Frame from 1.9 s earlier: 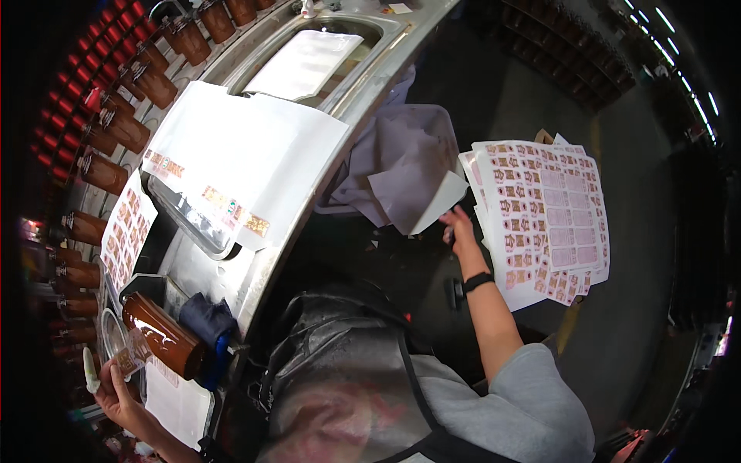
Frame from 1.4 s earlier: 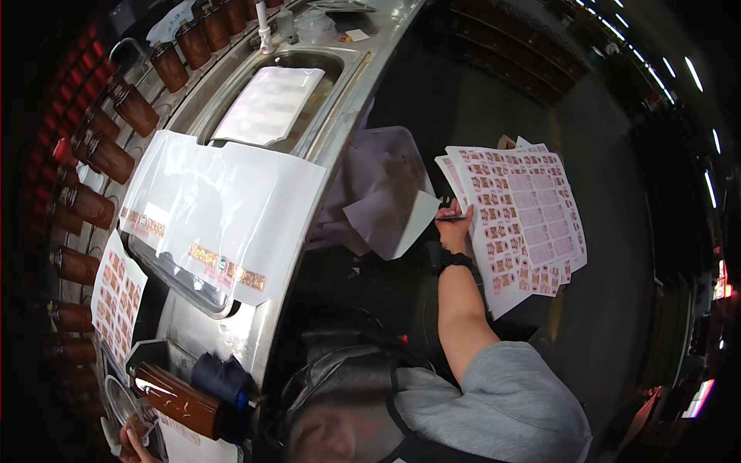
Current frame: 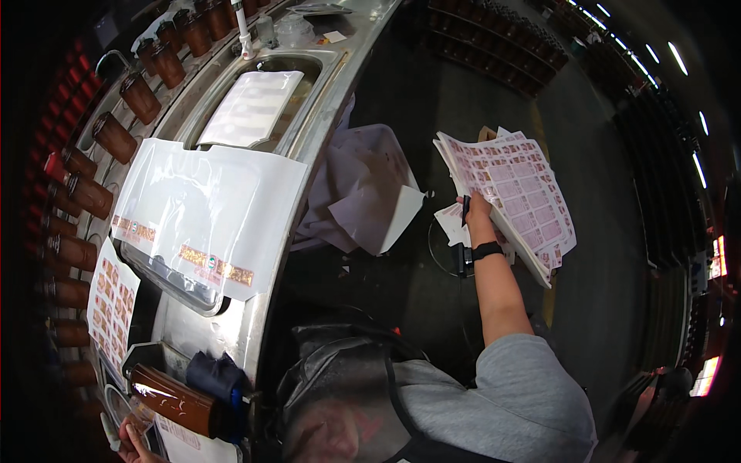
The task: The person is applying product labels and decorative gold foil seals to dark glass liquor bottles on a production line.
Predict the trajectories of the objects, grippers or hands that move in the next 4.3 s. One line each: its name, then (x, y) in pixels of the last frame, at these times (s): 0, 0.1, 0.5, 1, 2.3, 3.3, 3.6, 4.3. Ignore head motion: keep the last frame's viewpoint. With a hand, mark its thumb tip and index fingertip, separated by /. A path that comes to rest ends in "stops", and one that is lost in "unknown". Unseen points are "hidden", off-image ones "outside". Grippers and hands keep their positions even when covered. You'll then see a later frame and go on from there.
stack of printed decal sheets: (509, 199) (507, 200) (504, 201) (510, 207) (460, 212) stops
dark blue squeegee: (465, 210) (464, 216) (464, 235) (464, 244) (413, 275) hidden hidden hidden
gold character decal with red emblem: (139, 417) (141, 416) (140, 418) (146, 417) (141, 448) (138, 450) (141, 443) (152, 441)
left hand: (127, 424)/(106, 415) (127, 423)/(106, 415) (127, 423)/(107, 416) (130, 427)/(108, 418) (129, 455)/(126, 451) (131, 444)/(113, 427) (129, 436)/(106, 419) (146, 444)/(138, 429)
right hand: (474, 188)/(475, 186) (471, 194)/(471, 193) (472, 209)/(468, 211) (472, 219)/(462, 227) (412, 240)/(400, 251) (153, 448)/(135, 417) (158, 449)/(132, 412) (159, 450)/(137, 411)

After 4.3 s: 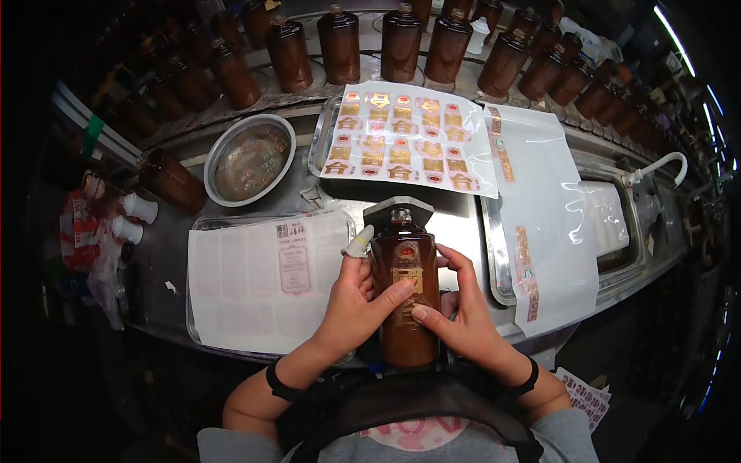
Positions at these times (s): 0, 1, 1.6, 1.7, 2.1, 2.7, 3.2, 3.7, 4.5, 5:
left hand: (407, 284)/(372, 228) (398, 279)/(366, 232) (412, 317)/(374, 247) (410, 313)/(373, 246) (407, 303)/(369, 239) (408, 306)/(371, 241) (408, 300)/(371, 241) unknown
right hand: (416, 312)/(443, 247) (414, 262)/(426, 227) (428, 309)/(443, 236) (430, 307)/(443, 236) (430, 303)/(439, 235) (430, 300)/(441, 237) (413, 277)/(432, 228) (414, 275)/(433, 227) (415, 265)/(431, 227) (416, 259)/(432, 224)

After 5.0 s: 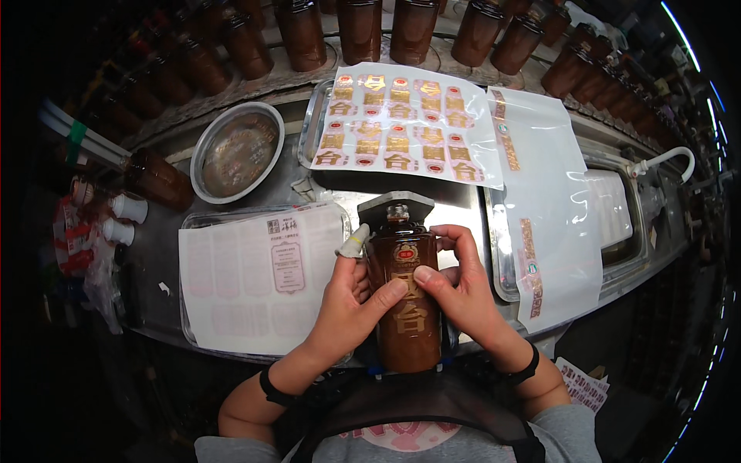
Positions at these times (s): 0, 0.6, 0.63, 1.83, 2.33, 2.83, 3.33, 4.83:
right hand: (418, 271)/(436, 230) (418, 263)/(436, 231) (418, 263)/(435, 231) (417, 241)/(432, 232) (432, 242)/(434, 233) (419, 256)/(437, 231) (409, 255)/(427, 235) (413, 254)/(430, 236)

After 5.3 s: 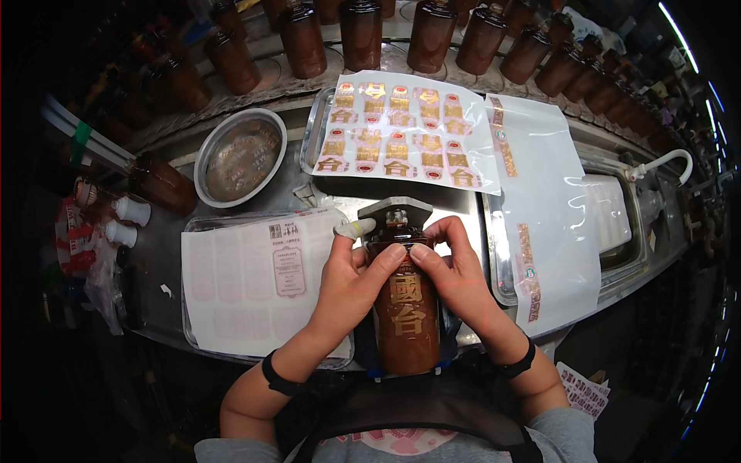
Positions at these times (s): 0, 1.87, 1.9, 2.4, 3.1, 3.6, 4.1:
left hand: (396, 247)/(378, 224) (395, 297)/(369, 246) (395, 297)/(369, 246) (394, 289)/(367, 243) (395, 315)/(368, 258) (400, 315)/(371, 259) (403, 328)/(375, 269)
right hand: (411, 249)/(426, 238) (410, 294)/(431, 239) (411, 294)/(431, 239) (410, 284)/(429, 239) (414, 314)/(432, 257) (426, 304)/(438, 257) (430, 315)/(436, 267)

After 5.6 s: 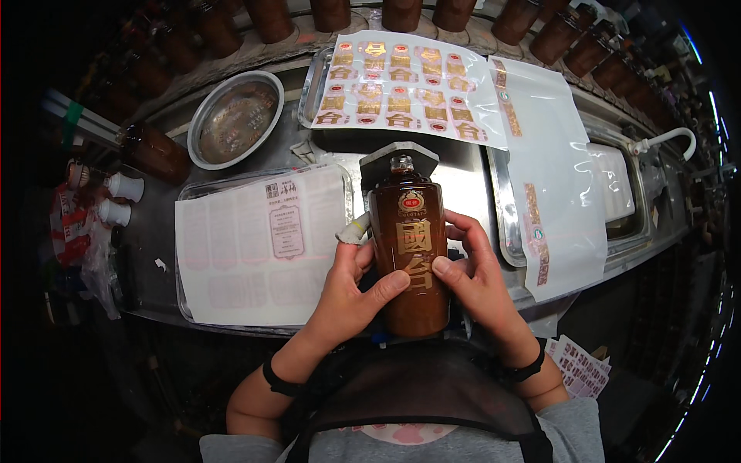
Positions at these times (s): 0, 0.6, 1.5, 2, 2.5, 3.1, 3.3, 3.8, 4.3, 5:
dark blue squeegee: hidden hidden hidden hidden hidden hidden hidden (498, 234) (418, 273) (401, 190)
left hand: (406, 275)/(377, 218) (407, 269)/(375, 211) (419, 258)/(377, 199) (405, 223)/(370, 176) (408, 216)/(377, 180) (410, 209)/(378, 169) (410, 206)/(378, 166) (415, 285)/(373, 211) (390, 287)/(351, 215) (385, 281)/(348, 211)
right hand: (432, 262)/(445, 210) (435, 256)/(446, 209) (427, 251)/(447, 208) (425, 216)/(439, 194) (425, 216)/(443, 196) (426, 212)/(443, 191) (423, 212)/(442, 190) (526, 182)/(495, 189) (416, 280)/(416, 246) (406, 192)/(397, 167)

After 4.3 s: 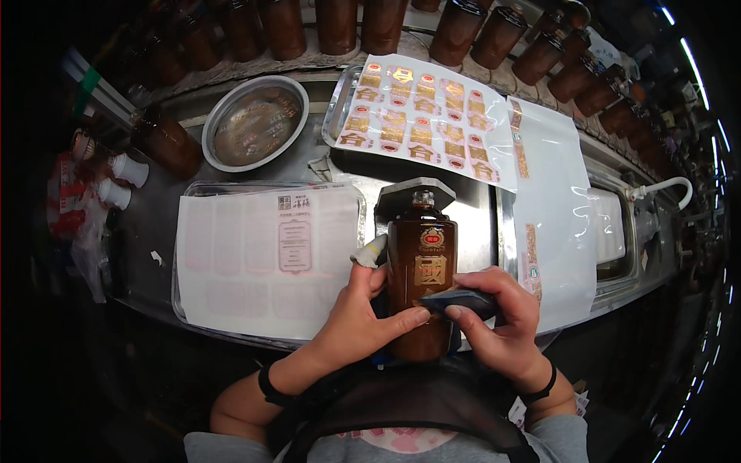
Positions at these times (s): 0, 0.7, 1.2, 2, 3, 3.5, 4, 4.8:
dark blue squeegee: (459, 303) (453, 228) (442, 301) (504, 294) (522, 323) (502, 320) (494, 322) (491, 328)
left hand: (425, 314)/(387, 242) (421, 309)/(384, 238) (395, 309)/(383, 254) (452, 303)/(419, 246) (473, 347)/(473, 315) (435, 325)/(435, 292) (465, 289)/(462, 257) (457, 261)/(455, 230)
right hand: (454, 309)/(461, 279) (454, 230)/(454, 208) (462, 318)/(448, 305) (502, 285)/(510, 274) (520, 314)/(529, 300) (499, 312)/(509, 297) (492, 314)/(500, 299) (487, 320)/(498, 302)

